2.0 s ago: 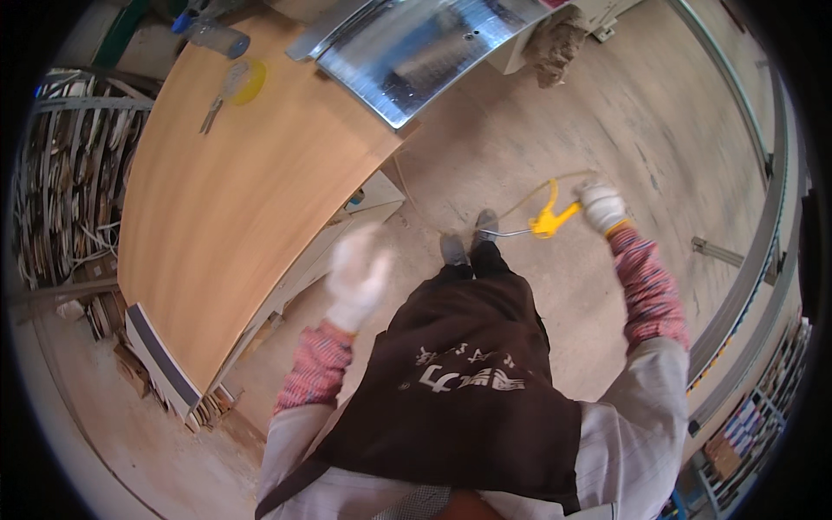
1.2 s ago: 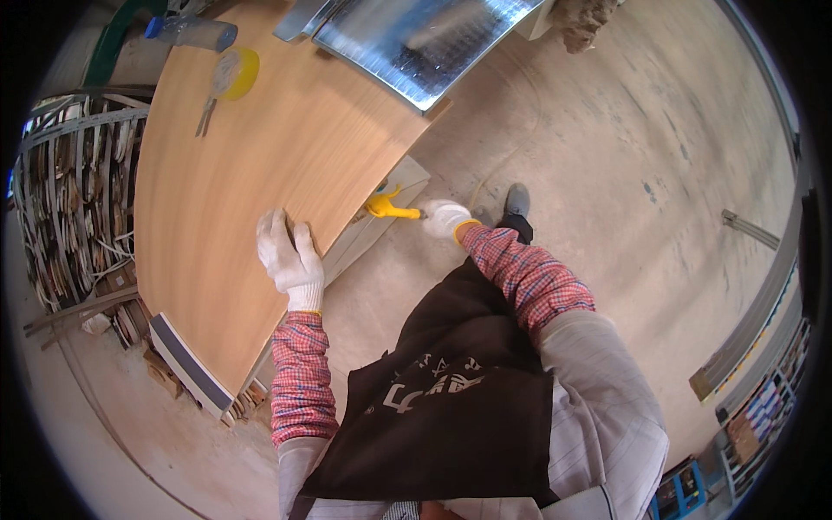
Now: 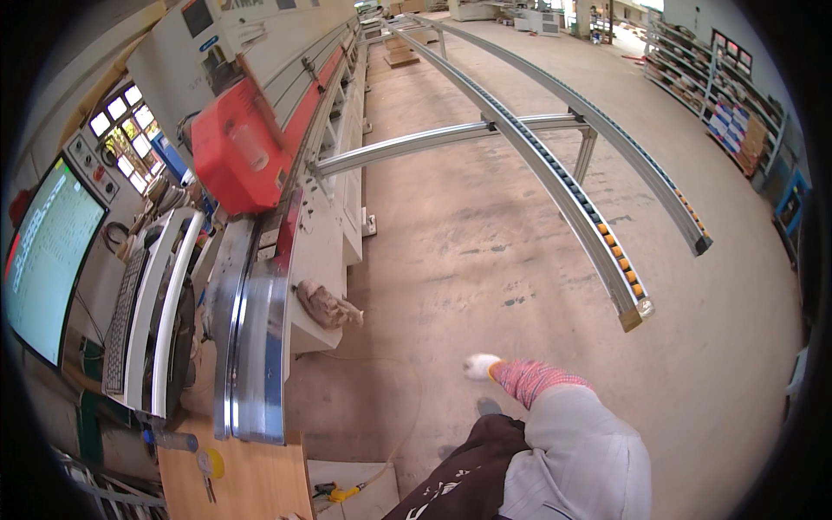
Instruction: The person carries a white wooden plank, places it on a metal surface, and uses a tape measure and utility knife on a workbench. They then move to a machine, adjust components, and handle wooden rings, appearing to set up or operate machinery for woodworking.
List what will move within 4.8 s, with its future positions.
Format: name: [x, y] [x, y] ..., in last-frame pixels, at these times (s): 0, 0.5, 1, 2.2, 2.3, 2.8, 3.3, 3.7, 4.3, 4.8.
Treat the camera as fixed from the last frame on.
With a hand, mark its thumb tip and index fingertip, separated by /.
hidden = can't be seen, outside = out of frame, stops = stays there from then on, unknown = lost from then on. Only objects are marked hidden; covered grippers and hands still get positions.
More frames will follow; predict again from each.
left hand: [293, 516]/[282, 519] [281, 487]/[268, 499] [275, 492]/[263, 501] [282, 496]/[268, 503] [282, 495]/[267, 501] [285, 500]/[273, 500] [279, 499]/[266, 499] [279, 496]/[264, 501] [281, 499]/[268, 499] [283, 509]/[271, 513]
right hand: [465, 375]/[466, 371] [510, 193]/[515, 186] outside [532, 187]/[542, 167] [549, 199]/[563, 176] [558, 213]/[568, 189] [557, 212]/[568, 188] [556, 212]/[567, 188] [558, 210]/[570, 188] [550, 211]/[560, 194]

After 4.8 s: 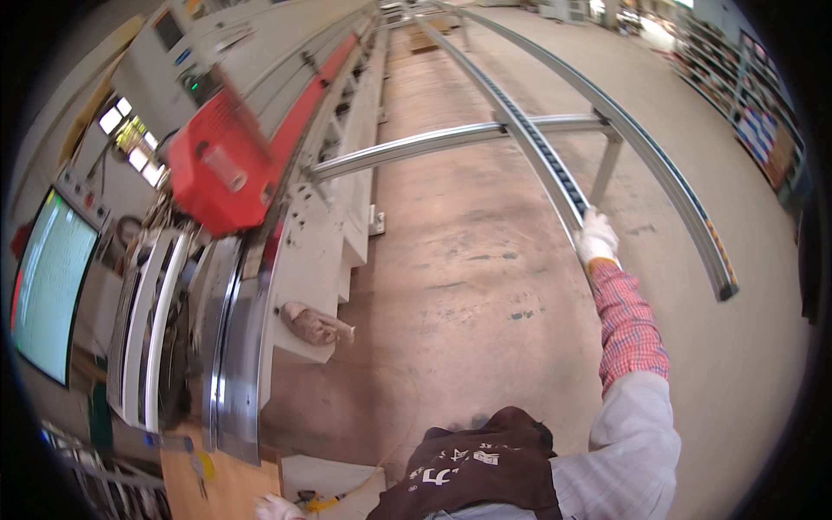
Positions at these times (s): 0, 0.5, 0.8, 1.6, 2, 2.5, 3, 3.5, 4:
left hand: [267, 497]/[256, 498] [289, 497]/[272, 501] [295, 492]/[277, 496] [281, 492]/[277, 500] [281, 493]/[279, 501] [279, 493]/[275, 501] [282, 497]/[278, 506] stops
right hand: [579, 237]/[593, 218] [406, 223]/[397, 213] [195, 240]/[188, 233] [158, 256]/[147, 242] [156, 252]/[150, 241] [158, 249]/[153, 243] stops

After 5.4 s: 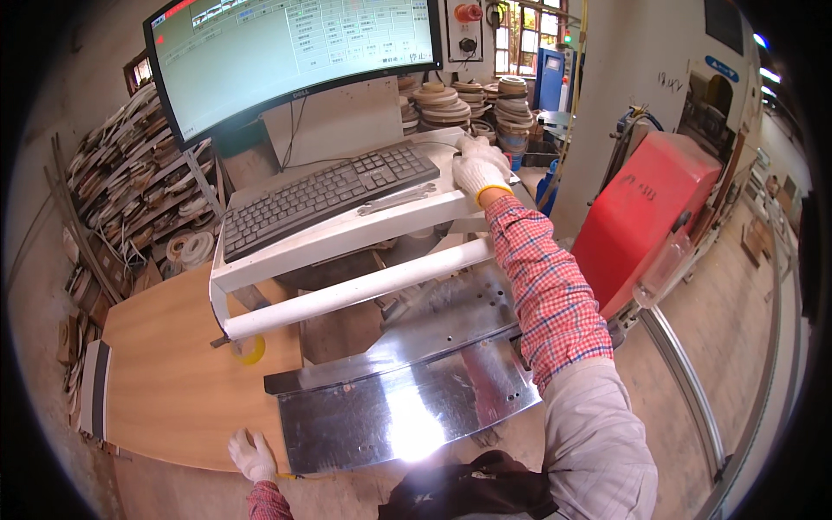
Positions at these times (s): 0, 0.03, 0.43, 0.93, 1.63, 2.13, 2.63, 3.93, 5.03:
left hand: [256, 437]/[243, 433] [256, 437]/[243, 433] [260, 435]/[249, 432] [262, 436]/[250, 433] [261, 438]/[249, 434] [279, 427]/[272, 427] outside outside [133, 498]/[136, 500]
right hand: [464, 163]/[464, 150] [462, 162]/[463, 149] [467, 159]/[469, 145] [466, 158]/[471, 143] [462, 161]/[472, 144] [362, 334]/[351, 308] [220, 464]/[215, 454] [159, 448]/[163, 441] [115, 349]/[122, 343]

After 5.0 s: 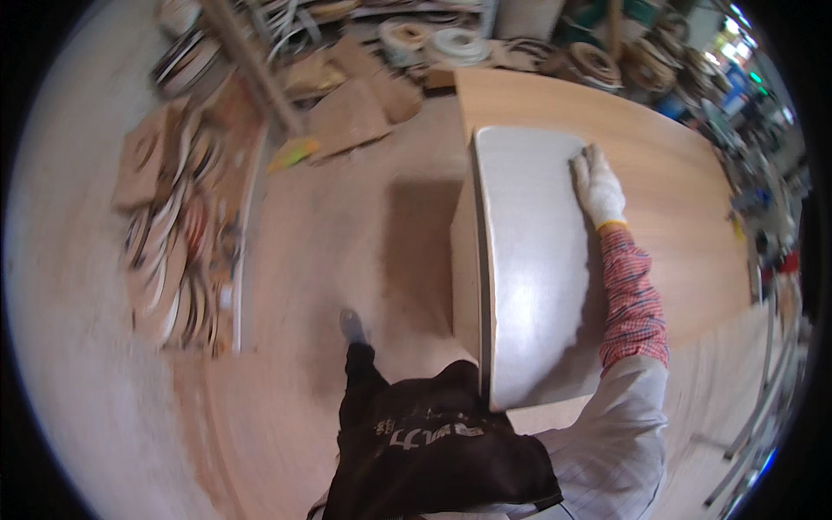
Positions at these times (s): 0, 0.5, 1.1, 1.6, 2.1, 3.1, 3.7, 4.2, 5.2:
left hand: [343, 446]/[340, 445] [273, 236]/[277, 242] [345, 132]/[344, 134] [425, 86]/[422, 89] [500, 95]/[495, 99] [618, 86]/[615, 89] [669, 74]/[665, 74] [677, 54]/[673, 49] [673, 56]/[670, 54]
right hand: [582, 158]/[595, 150] [612, 198]/[619, 209] [628, 282]/[634, 296] [567, 310]/[564, 337] [496, 339]/[471, 364] [715, 90]/[717, 88] [730, 95]/[729, 94] [731, 93]/[729, 92] [719, 75]/[717, 74]

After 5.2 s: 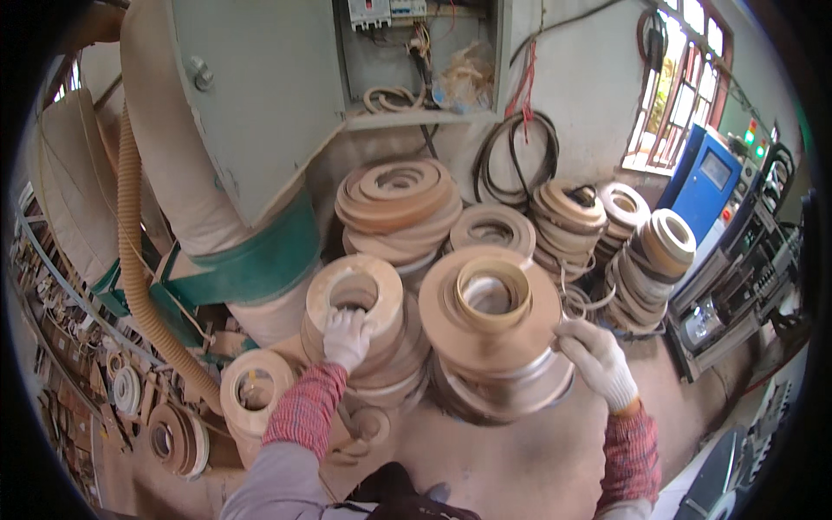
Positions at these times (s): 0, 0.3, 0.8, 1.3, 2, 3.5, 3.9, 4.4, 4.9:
left hand: [372, 324]/[364, 319] [377, 333]/[369, 321] [379, 341]/[371, 325] [374, 344]/[368, 331] [358, 325]/[349, 312] [722, 326]/[727, 321] [736, 316]/[736, 309] [724, 238]/[722, 228] [714, 220]/[710, 214]
right hand: [569, 343]/[561, 334] [465, 111]/[463, 123] [425, 5]/[422, 20] [414, 2]/[409, 11] [480, 251]/[487, 246] [734, 374]/[730, 377] [758, 360]/[756, 360] [759, 365]/[756, 368] [755, 331]/[754, 334]

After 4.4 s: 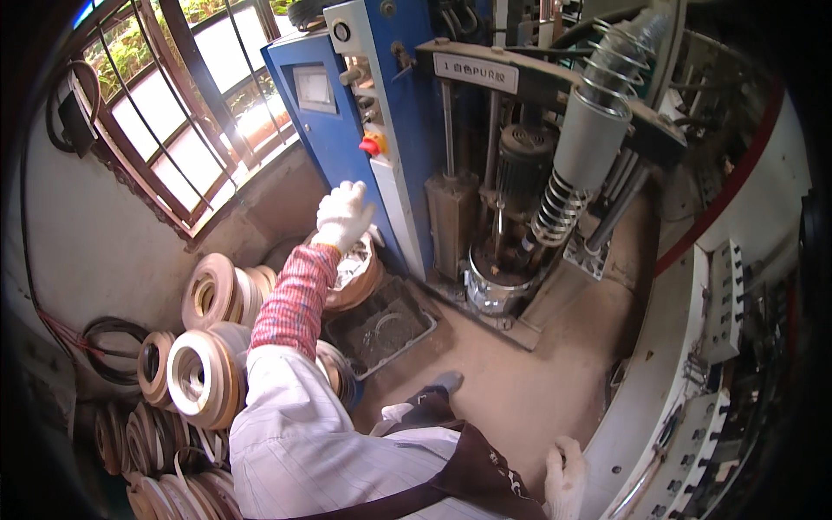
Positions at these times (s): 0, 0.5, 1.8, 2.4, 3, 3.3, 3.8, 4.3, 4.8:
red rotary switch knob: [370, 146] [372, 153] [354, 155] hidden hidden hidden hidden hidden hidden
left hand: [372, 209]/[361, 192] [375, 164]/[361, 161] [436, 263]/[441, 274] [557, 347]/[551, 347] [670, 342]/[677, 335] [714, 333]/[726, 332] [720, 345]/[731, 346] [720, 349]/[728, 349] [718, 351]/[726, 351]
right hand: [554, 450]/[558, 441] [534, 365]/[542, 356] [524, 348]/[528, 348] [633, 389]/[628, 393] [663, 403]/[659, 410] [667, 372]/[662, 379] [677, 355]/[671, 349] [693, 331]/[692, 326] [685, 330]/[685, 332]

